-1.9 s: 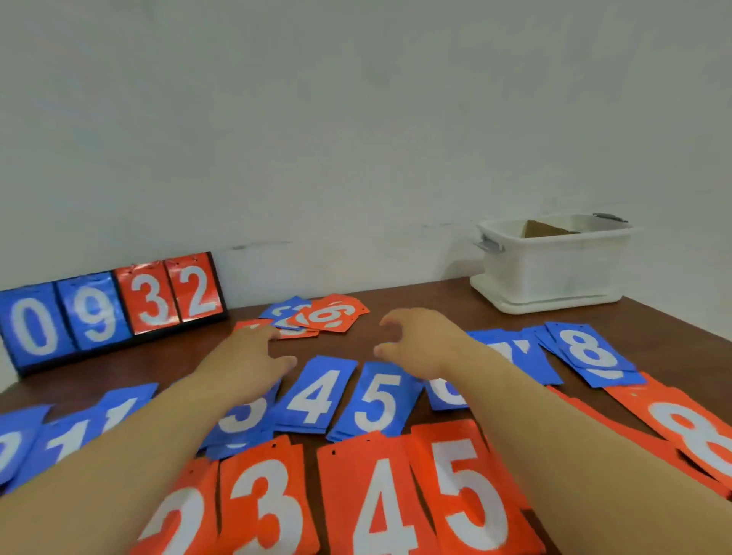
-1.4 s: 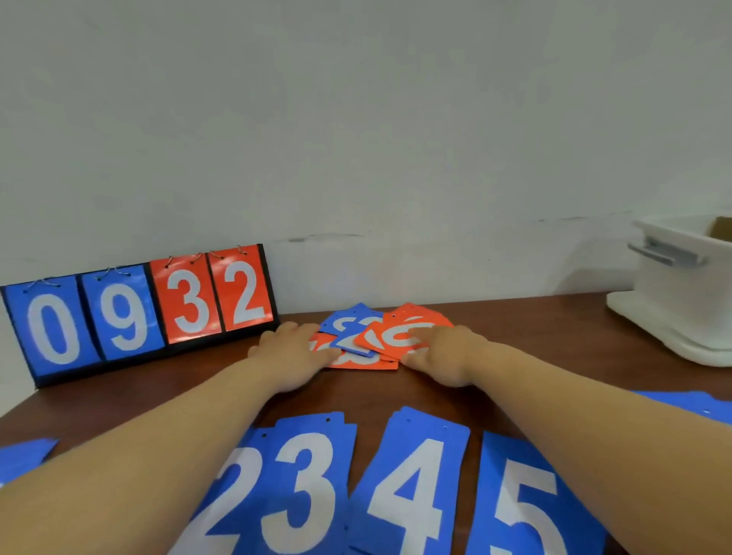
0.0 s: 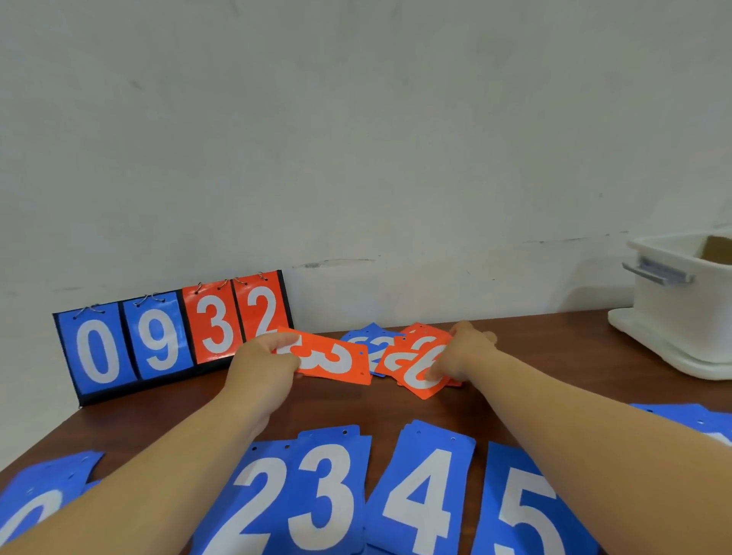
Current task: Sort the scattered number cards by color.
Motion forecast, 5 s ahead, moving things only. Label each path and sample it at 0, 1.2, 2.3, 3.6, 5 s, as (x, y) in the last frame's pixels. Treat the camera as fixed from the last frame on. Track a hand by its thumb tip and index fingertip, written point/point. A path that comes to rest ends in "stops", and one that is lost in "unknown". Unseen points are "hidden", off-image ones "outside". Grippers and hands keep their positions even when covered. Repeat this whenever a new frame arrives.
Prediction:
red 3 card: (324, 357) outside outside outside outside
red 6 card: (426, 366) outside outside hidden hidden
red 6 card: hidden (432, 395) (432, 395) (432, 395) (472, 348)
left hand: (290, 353)/(291, 328) outside outside outside (393, 364)/(362, 343)
right hand: (421, 377)/(460, 335) outside outside outside (515, 348)/(497, 331)

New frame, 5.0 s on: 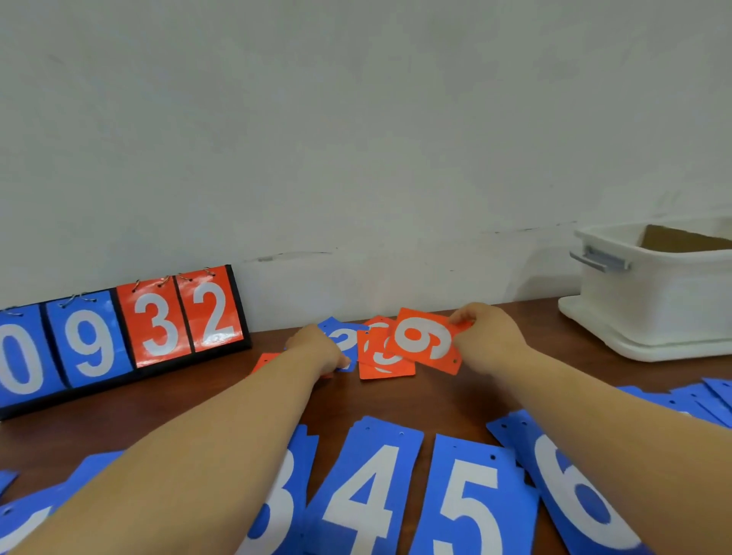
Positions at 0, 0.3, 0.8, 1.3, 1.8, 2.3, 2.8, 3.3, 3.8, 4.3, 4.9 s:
red 6 card: (424, 340) (433, 336) (336, 368) (225, 498) (416, 533) outside outside stops
blue 2 card: (342, 341) (335, 335) (194, 397) (161, 508) stops
red 1 card: (268, 362) (268, 362) (268, 362) (268, 362) (268, 362) (268, 362) (268, 362) (300, 366) (312, 363) (310, 353) (249, 348)
red 9 card: (385, 355) (385, 355) (385, 355) (385, 355) (385, 355) (385, 355) (385, 355) (394, 349) (395, 346) (399, 339) (385, 334)
left hand: (349, 359)/(318, 339) (332, 352)/(335, 334) (172, 429)/(191, 401) (148, 463)/(145, 441) (393, 528)/(389, 488) outside outside/(527, 480) (309, 376)/(281, 361) (316, 363)/(272, 357) (310, 364)/(295, 331) (252, 349)/(219, 313)
right hand: (467, 339)/(449, 322) (472, 332)/(459, 316) (396, 362)/(369, 336) (299, 421)/(266, 388) (500, 508)/(518, 484) outside outside/(707, 521) (407, 370)/(416, 354) (380, 351)/(403, 328) (408, 345)/(414, 311) (405, 329)/(392, 307)

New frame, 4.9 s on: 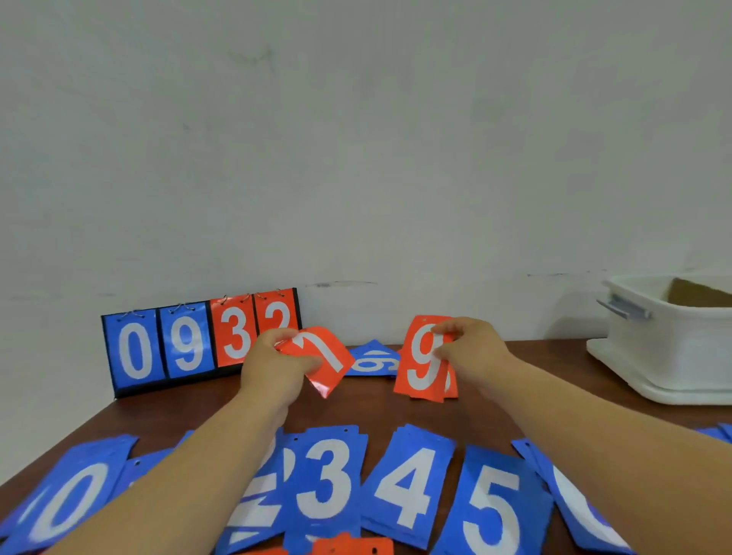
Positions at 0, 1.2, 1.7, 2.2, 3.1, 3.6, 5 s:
red 1 card: (319, 357) outside outside outside hidden hidden hidden
red 9 card: (424, 357) outside outside outside hidden outside hidden
blue 9 card: (374, 363) (374, 363) (374, 363) (374, 363) (374, 363) (374, 363) (378, 377)
left hand: (322, 357)/(299, 327) outside outside outside outside outside (378, 379)/(365, 379)
right hand: (444, 353)/(434, 334) outside outside outside outside outside (424, 391)/(455, 377)

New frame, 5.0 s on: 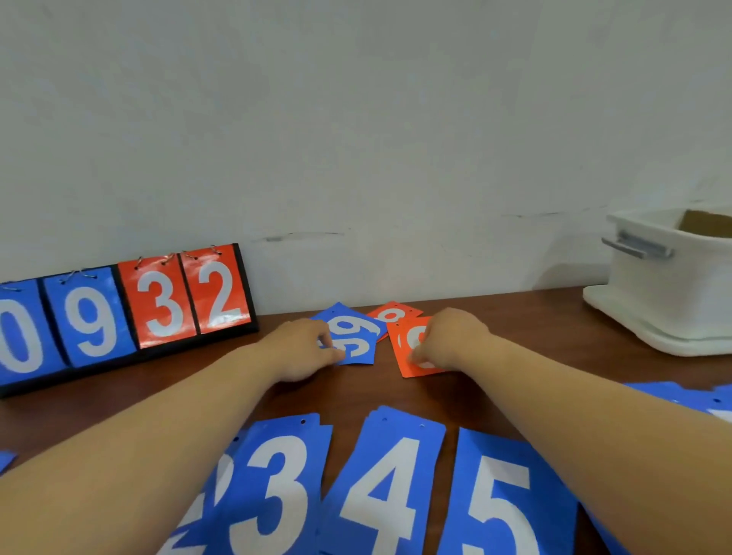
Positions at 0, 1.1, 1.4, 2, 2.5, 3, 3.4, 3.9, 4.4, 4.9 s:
red 9 card: (417, 344) (469, 327) outside outside hidden hidden hidden hidden hidden hidden
blue 9 card: (347, 347) (295, 373) (496, 481) outside outside outside stops
red 9 card: hidden (417, 351) (417, 351) (417, 351) (417, 351) (417, 351) (418, 351) (430, 351) (435, 351) (438, 342)
blue 9 card: hidden (359, 331) (359, 331) (359, 331) (359, 331) (359, 331) (355, 327) (353, 336) (372, 325) (360, 302)
left hand: (346, 350)/(331, 351) (278, 349)/(294, 338) (451, 430)/(494, 422) outside outside (572, 373)/(567, 347) (370, 347)/(346, 321) (363, 340)/(333, 353) (376, 342)/(355, 318) (347, 318)/(355, 302)
right hand: (403, 360)/(438, 340) (500, 328)/(483, 309) outside outside outside outside (439, 363)/(440, 336) (411, 362)/(434, 350) (427, 360)/(448, 333) (461, 346)/(445, 328)

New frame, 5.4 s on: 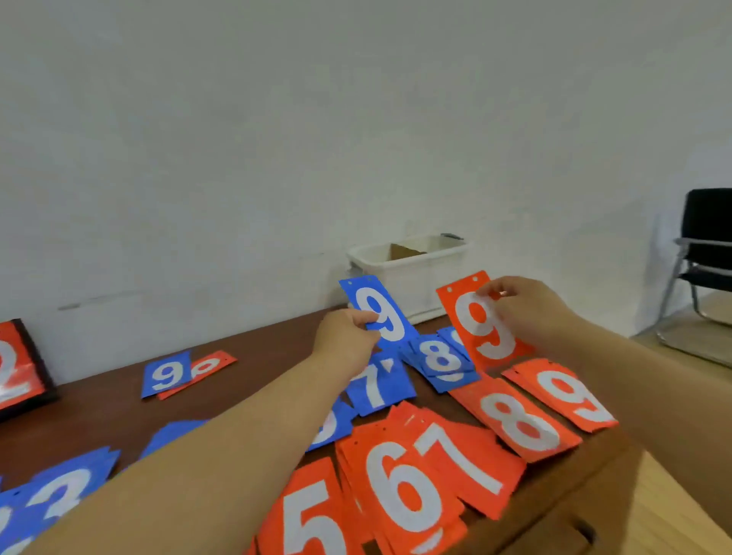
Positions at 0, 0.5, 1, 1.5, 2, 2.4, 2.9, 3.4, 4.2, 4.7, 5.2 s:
red 9 card: (483, 319) (574, 386) hidden hidden hidden hidden hidden hidden (596, 381) stops
blue 9 card: (377, 311) (472, 333) (462, 340) (462, 340) (462, 340) (462, 340) (462, 340) (462, 340) (462, 340) hidden hidden
blue 9 card: (167, 374) (167, 374) (167, 374) (167, 374) (152, 379) (148, 383) (161, 375) (158, 349) (400, 332) (463, 340) (475, 340)
red 8 card: (204, 368) (204, 368) (204, 368) (204, 368) (208, 374) (227, 361) (232, 377) (250, 333) (514, 408) (517, 421) (517, 421)
left hand: (372, 336)/(379, 317) (475, 349)/(474, 339) (399, 341)/(383, 331) (168, 385)/(151, 372) (152, 383)/(157, 380) (168, 393)/(156, 385) (161, 388)/(166, 375) (160, 368)/(173, 356) (379, 367)/(399, 341) (445, 379)/(450, 356) (384, 365)/(389, 352)
right hand: (492, 305)/(474, 299) (557, 376)/(541, 356) (459, 355)/(446, 336) (241, 367)/(239, 360) (225, 365)/(234, 370) (218, 368)/(231, 357) (203, 380)/(229, 365) (255, 324)/(240, 314) (510, 403)/(483, 387) (473, 351)/(465, 334) (488, 336)/(482, 322)

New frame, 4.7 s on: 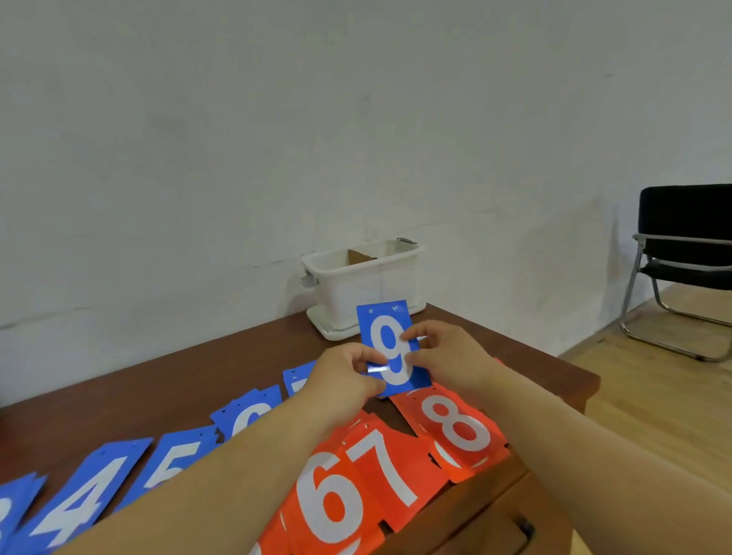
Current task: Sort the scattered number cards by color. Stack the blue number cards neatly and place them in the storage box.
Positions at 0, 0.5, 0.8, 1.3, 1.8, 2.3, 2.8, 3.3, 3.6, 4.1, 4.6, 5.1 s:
blue 9 card: (392, 347) (421, 346) (422, 347) (422, 347) (422, 347) (422, 347) (422, 347) (422, 347) (422, 347) (422, 347) (422, 347) hidden
left hand: (380, 386)/(384, 362) (324, 374)/(330, 360) (216, 422)/(215, 393) outside outside outside outside outside outside outside outside outside
right hand: (410, 356)/(402, 339) (434, 339)/(430, 325) (297, 394)/(297, 358) outside outside outside outside outside outside outside outside outside

